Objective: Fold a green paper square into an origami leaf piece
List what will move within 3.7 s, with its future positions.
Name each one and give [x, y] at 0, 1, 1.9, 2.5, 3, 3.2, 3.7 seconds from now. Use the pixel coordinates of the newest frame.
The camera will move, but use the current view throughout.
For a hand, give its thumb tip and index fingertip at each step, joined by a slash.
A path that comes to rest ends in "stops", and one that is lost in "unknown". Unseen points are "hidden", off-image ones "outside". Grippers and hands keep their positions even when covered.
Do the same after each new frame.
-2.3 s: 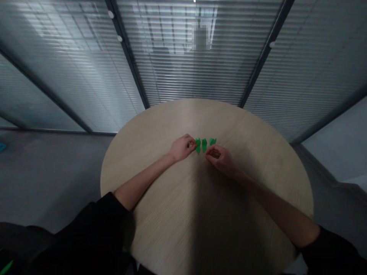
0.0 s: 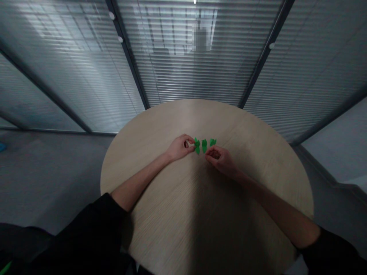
left hand: [194, 147]/[194, 145] [195, 145]/[195, 146] [189, 141]/[189, 144] [188, 142]/[181, 151] [189, 156]/[181, 165] [189, 164]/[180, 173] [182, 197]/[172, 212]
right hand: [205, 156]/[207, 156] [205, 156]/[207, 156] [211, 157]/[215, 157] [217, 155]/[219, 155] [218, 163]/[220, 163] [218, 165]/[219, 165] [216, 175]/[216, 175]

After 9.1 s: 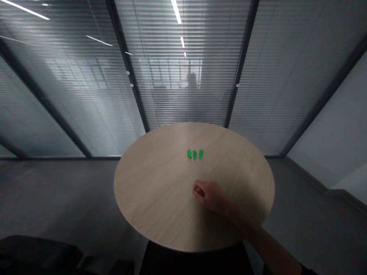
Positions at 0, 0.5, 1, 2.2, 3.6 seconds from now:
right hand: [196, 193]/[196, 194] [196, 193]/[196, 194] [196, 193]/[196, 194] [205, 185]/[203, 184] [209, 183]/[211, 188]

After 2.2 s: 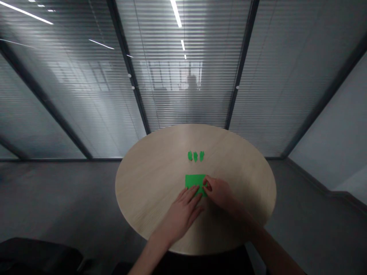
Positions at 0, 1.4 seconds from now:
right hand: [206, 187]/[204, 186] [210, 185]/[212, 191]

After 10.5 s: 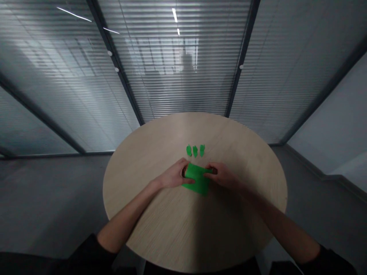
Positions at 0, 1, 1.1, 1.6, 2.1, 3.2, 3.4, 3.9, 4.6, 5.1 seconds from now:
folded green origami leaf piece: [189, 150] [189, 150] [189, 150] [189, 150] [189, 150] [189, 150] [189, 150] [193, 150] [201, 142] [201, 142]
folded green origami leaf piece: [195, 151] [195, 151] [195, 151] [195, 151] [195, 151] [195, 151] [195, 151] [197, 151] [204, 143] [205, 144]
folded green origami leaf piece: [202, 150] [202, 150] [202, 150] [202, 150] [202, 150] [202, 150] [202, 150] [200, 150] [208, 143] [209, 144]
green paper square: [197, 179] [198, 171] [198, 172] [199, 177] [199, 180] [196, 184] stops
left hand: [194, 183]/[190, 173] [191, 171]/[188, 175] [191, 171]/[187, 176] [189, 176]/[179, 178] [187, 173]/[179, 176] [186, 166]/[179, 171] [188, 160]/[184, 155] [193, 154]/[192, 152] [198, 144]/[199, 141] [174, 163]/[169, 171]
right hand: [205, 175]/[206, 175] [204, 170]/[209, 175] [204, 170]/[208, 174] [208, 177]/[213, 181] [210, 172]/[213, 175] [210, 167]/[213, 172] [208, 158]/[208, 153] [202, 152]/[203, 154] [208, 145]/[209, 142] [213, 163]/[219, 171]

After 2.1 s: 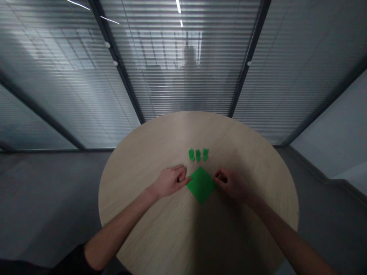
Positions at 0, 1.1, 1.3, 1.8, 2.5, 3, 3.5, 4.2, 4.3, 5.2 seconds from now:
folded green origami leaf piece: [192, 154] [192, 154] [192, 154] [196, 152] [204, 144] stops
folded green origami leaf piece: [198, 155] [198, 155] [198, 155] [199, 154] [207, 146] stops
folded green origami leaf piece: [206, 154] [206, 154] [206, 154] [203, 153] [211, 146] stops
green paper square: [201, 185] [198, 189] [198, 189] [198, 189] [198, 189] [198, 189] [198, 189] [198, 191] [198, 192] [198, 177]
left hand: [189, 178]/[180, 181] [188, 170]/[180, 175] [191, 163]/[186, 158] [195, 156]/[194, 154] [200, 146]/[202, 142] [175, 166]/[169, 175] [178, 167]/[171, 175] [198, 192]/[196, 175] [197, 191]/[196, 172] [196, 179]/[194, 169]
right hand: [213, 177]/[216, 180] [213, 172]/[217, 177] [211, 161]/[211, 156] [205, 154]/[206, 156] [211, 147]/[212, 144] [217, 168]/[222, 176] [217, 169]/[220, 178] [216, 169]/[220, 178] [216, 169]/[220, 178] [209, 174]/[212, 177]

